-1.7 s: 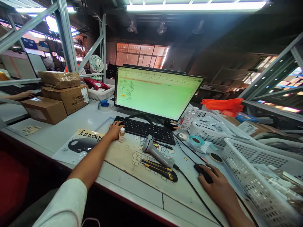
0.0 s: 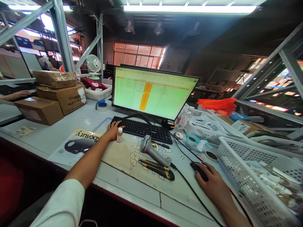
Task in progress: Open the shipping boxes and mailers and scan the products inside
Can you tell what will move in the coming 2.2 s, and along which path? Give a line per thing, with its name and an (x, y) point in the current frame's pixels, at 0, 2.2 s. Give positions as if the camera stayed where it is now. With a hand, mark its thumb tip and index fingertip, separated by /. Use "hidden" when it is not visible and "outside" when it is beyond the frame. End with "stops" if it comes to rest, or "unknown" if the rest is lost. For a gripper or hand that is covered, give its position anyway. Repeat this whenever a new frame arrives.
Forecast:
left hand: (120, 132)/(125, 127) (76, 138)/(71, 132)

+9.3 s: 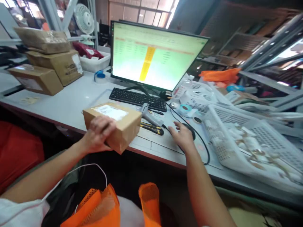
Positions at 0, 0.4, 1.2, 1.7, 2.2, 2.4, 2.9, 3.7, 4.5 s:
brown cardboard shipping box: (115, 126) (121, 129) (120, 128) (116, 109) (116, 109) (116, 109) (118, 106) (116, 110) (105, 95)
gray barcode scanner: (150, 115) (150, 114) (140, 94) (174, 121) stops
black and yellow utility knife: (152, 129) (152, 129) (152, 129) (152, 129) (152, 129) (152, 129) (145, 123) (144, 101) (159, 114)
left hand: (111, 145)/(107, 120) (126, 148)/(129, 147) (124, 150)/(131, 142) (130, 116)/(134, 92) (134, 113)/(133, 94) (134, 113)/(133, 94) (99, 90)/(90, 68) (105, 116)/(105, 106) (104, 111)/(90, 83)
right hand: (172, 125)/(176, 121) (152, 121)/(155, 114) (144, 104)/(149, 101) (171, 127)/(177, 122) (160, 107)/(159, 103) (157, 108)/(157, 106) (144, 127)/(144, 119) (141, 104)/(139, 96) (153, 114)/(151, 101)

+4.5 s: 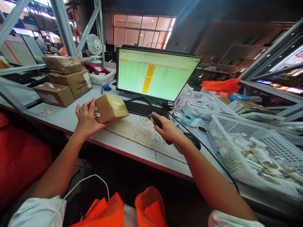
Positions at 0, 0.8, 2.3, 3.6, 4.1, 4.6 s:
brown cardboard shipping box: (110, 109) (113, 118) (115, 125) (119, 120) (117, 122) (118, 125)
black and yellow utility knife: (159, 125) (129, 123) hidden (153, 138) stops
light blue product box: hidden hidden hidden (115, 115) (115, 115) (121, 118)
left hand: (109, 123)/(98, 100) (114, 126)/(115, 106) (102, 133)/(97, 112) (117, 122)/(115, 117) (114, 135)/(112, 129) (115, 120)/(123, 118)
right hand: (153, 125)/(151, 113) (131, 126)/(127, 112) (162, 131)/(152, 128) (122, 100)/(129, 108) (123, 102)/(129, 111) (125, 102)/(129, 110)

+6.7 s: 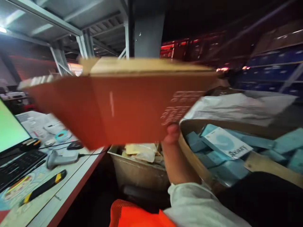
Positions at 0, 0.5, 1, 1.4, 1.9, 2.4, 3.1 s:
gray barcode scanner: (61, 159) (61, 159) (61, 158) (57, 156) outside (40, 162) (56, 154)

